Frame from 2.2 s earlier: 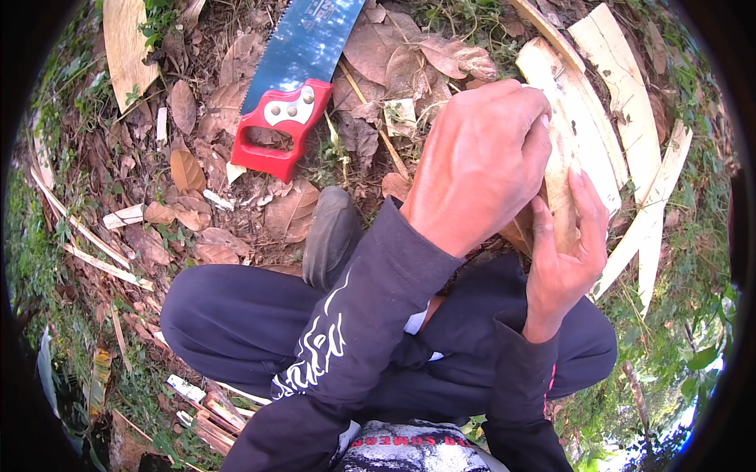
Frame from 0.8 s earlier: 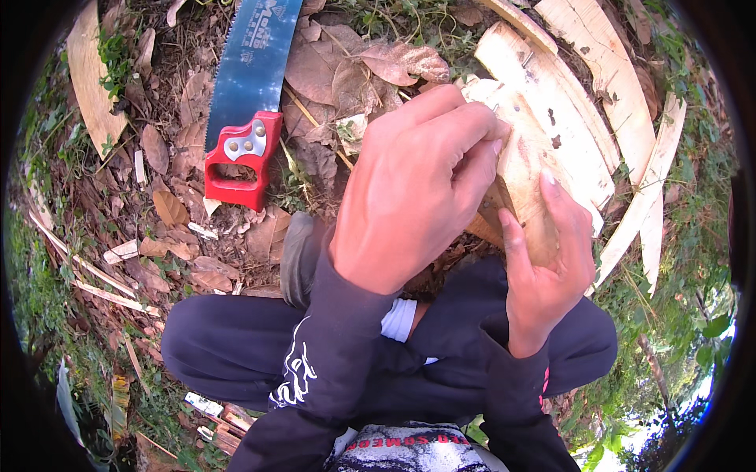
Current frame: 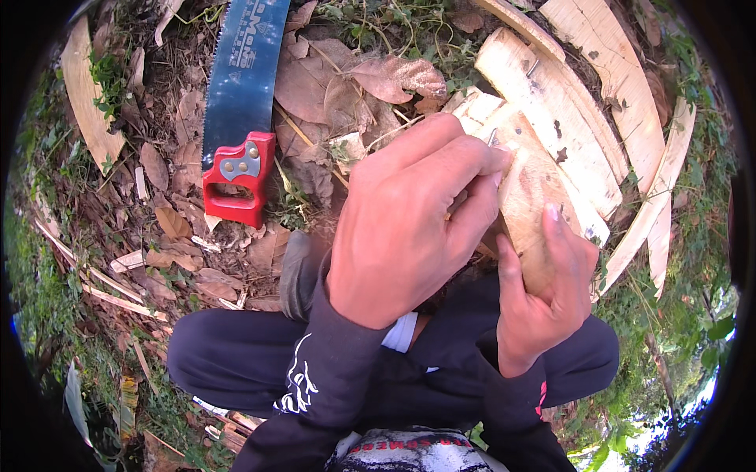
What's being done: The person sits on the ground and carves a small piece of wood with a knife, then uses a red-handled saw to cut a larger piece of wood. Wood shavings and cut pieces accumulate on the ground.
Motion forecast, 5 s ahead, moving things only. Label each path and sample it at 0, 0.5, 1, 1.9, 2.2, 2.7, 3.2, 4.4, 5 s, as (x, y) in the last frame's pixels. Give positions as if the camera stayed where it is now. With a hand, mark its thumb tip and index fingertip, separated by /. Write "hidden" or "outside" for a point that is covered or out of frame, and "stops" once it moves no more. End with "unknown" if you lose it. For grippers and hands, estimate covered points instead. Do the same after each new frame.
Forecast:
small wooden board: (532, 203) (533, 200) (528, 207) (520, 195) (523, 199) (516, 188) stops
left hand: (482, 172)/(495, 160) (463, 154)/(464, 139) (442, 143)/(441, 126) (501, 153)/(493, 154) (511, 153)/(491, 156) (472, 218)/(459, 209) (513, 135)/(503, 117) (502, 123)/(495, 115) (486, 151)/(471, 138)
right hand: (505, 245)/(548, 207) (497, 237)/(542, 197) (485, 233)/(529, 201) (500, 222)/(539, 189) (505, 223)/(543, 191) (506, 220)/(545, 187) (505, 217)/(543, 185) (504, 210)/(541, 177) (500, 210)/(538, 179)

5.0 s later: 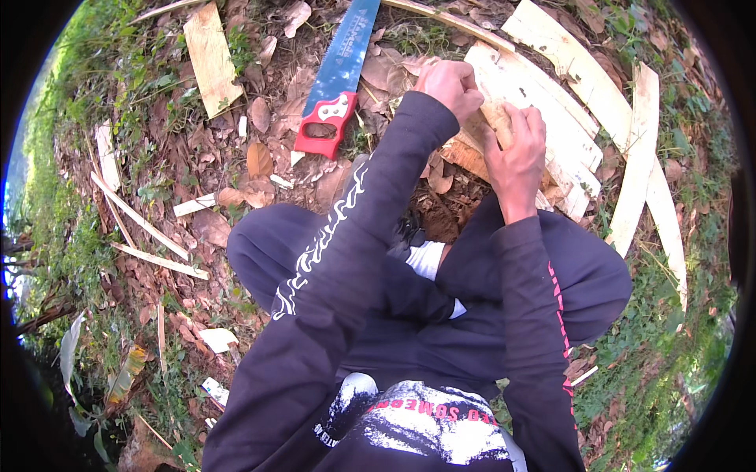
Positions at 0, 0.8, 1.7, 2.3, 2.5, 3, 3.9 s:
small wooden board: (494, 114) (548, 111) (624, 195) (617, 187) (580, 195) (552, 200) (541, 129)
small metal nail: hidden hidden (509, 183) (466, 184) (452, 184) hidden hidden
left hand: (474, 98)/(466, 94) (399, 145)/(399, 140) (505, 185)/(496, 183) (509, 191)/(505, 187) (448, 188)/(450, 184) (394, 185)/(396, 181) (381, 172)/(380, 167)
right hand: (489, 131)/(507, 109) (540, 125)/(556, 108) (625, 195)/(623, 180) (615, 192)/(615, 177) (583, 184)/(579, 178) (561, 172)/(558, 165) (552, 126)/(560, 120)

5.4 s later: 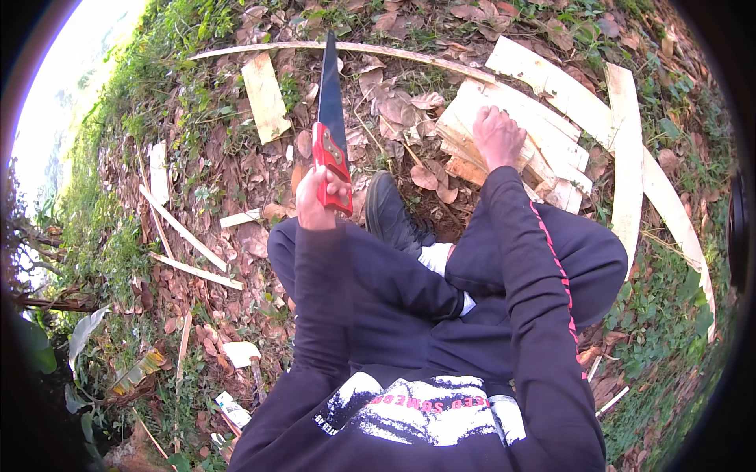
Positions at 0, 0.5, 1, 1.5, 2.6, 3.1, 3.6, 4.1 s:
red-handled hand saw: (331, 124) (408, 114) (435, 119) (447, 123) (448, 135) (442, 128) (445, 133) (445, 143)
left hand: (317, 168)/(326, 179) (394, 178)/(404, 199) (422, 181)/(430, 203) (429, 183)/(435, 206) (430, 192)/(430, 221) (420, 184)/(421, 210) (426, 190)/(426, 217) (430, 204)/(430, 231)

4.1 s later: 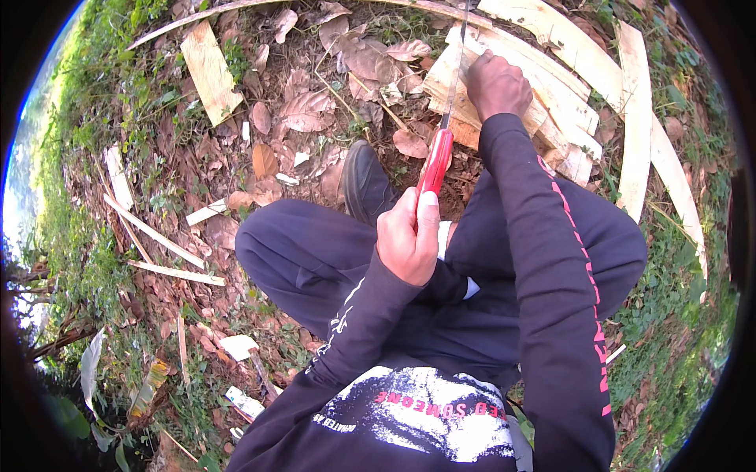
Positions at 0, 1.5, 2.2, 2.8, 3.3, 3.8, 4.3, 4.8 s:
red-handled hand saw: (448, 116) (442, 117) (448, 108) (453, 92) (455, 85) stops
left hand: (428, 193)/(428, 222) (418, 190)/(418, 223) (424, 181)/(421, 206) (433, 155)/(432, 182) (438, 157)/(436, 176) (447, 162)/(444, 181) (448, 151)/(443, 175) (439, 156)/(436, 176)

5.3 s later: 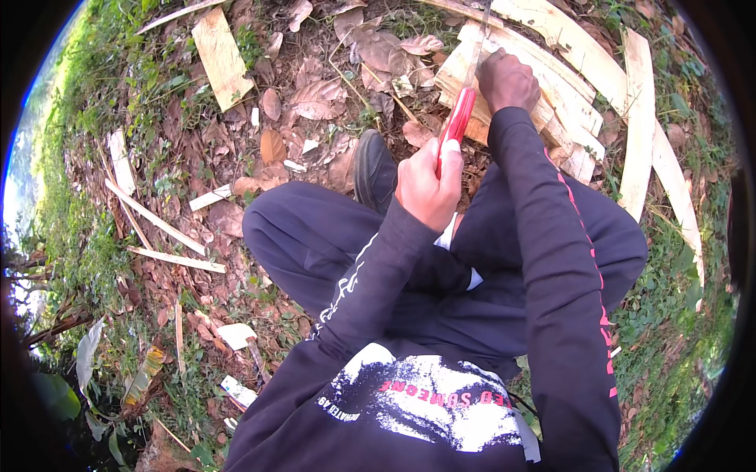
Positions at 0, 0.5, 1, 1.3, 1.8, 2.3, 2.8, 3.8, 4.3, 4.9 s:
red-handled hand saw: (471, 78) (468, 85) (472, 79) (455, 117) (458, 106) (461, 96) (462, 78) (439, 90) (462, 81) (459, 115)
left hand: (450, 146)/(446, 167) (446, 152)/(443, 176) (452, 146)/(448, 167) (428, 189)/(427, 210) (437, 178)/(434, 196) (440, 160)/(438, 185) (446, 140)/(443, 160) (439, 223)/(424, 197) (455, 174)/(440, 177) (450, 205)/(443, 199)

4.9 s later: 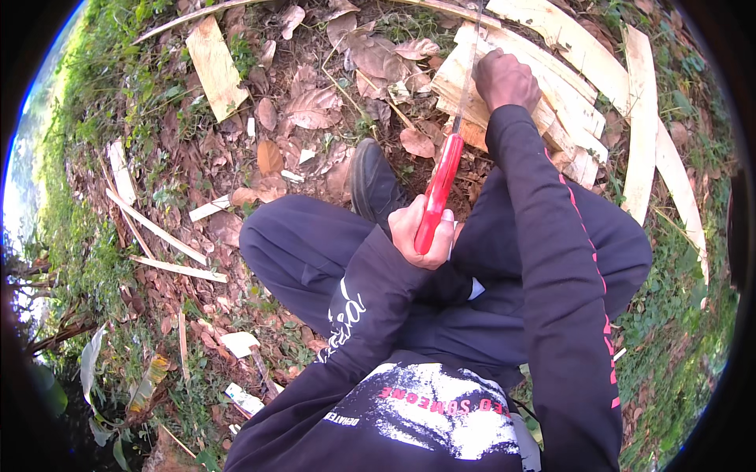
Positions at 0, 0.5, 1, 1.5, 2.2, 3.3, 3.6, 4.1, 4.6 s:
red-handled hand saw: (457, 123) (455, 134) (455, 111) (458, 116) (466, 80) (455, 142) (467, 75) (464, 102) (449, 138)
left hand: (450, 216)/(442, 210) (439, 228)/(436, 218) (436, 200)/(433, 197) (444, 211)/(445, 193) (455, 167)/(454, 161) (442, 223)/(442, 200) (457, 172)/(456, 166) (450, 198)/(448, 185) (437, 229)/(436, 213)

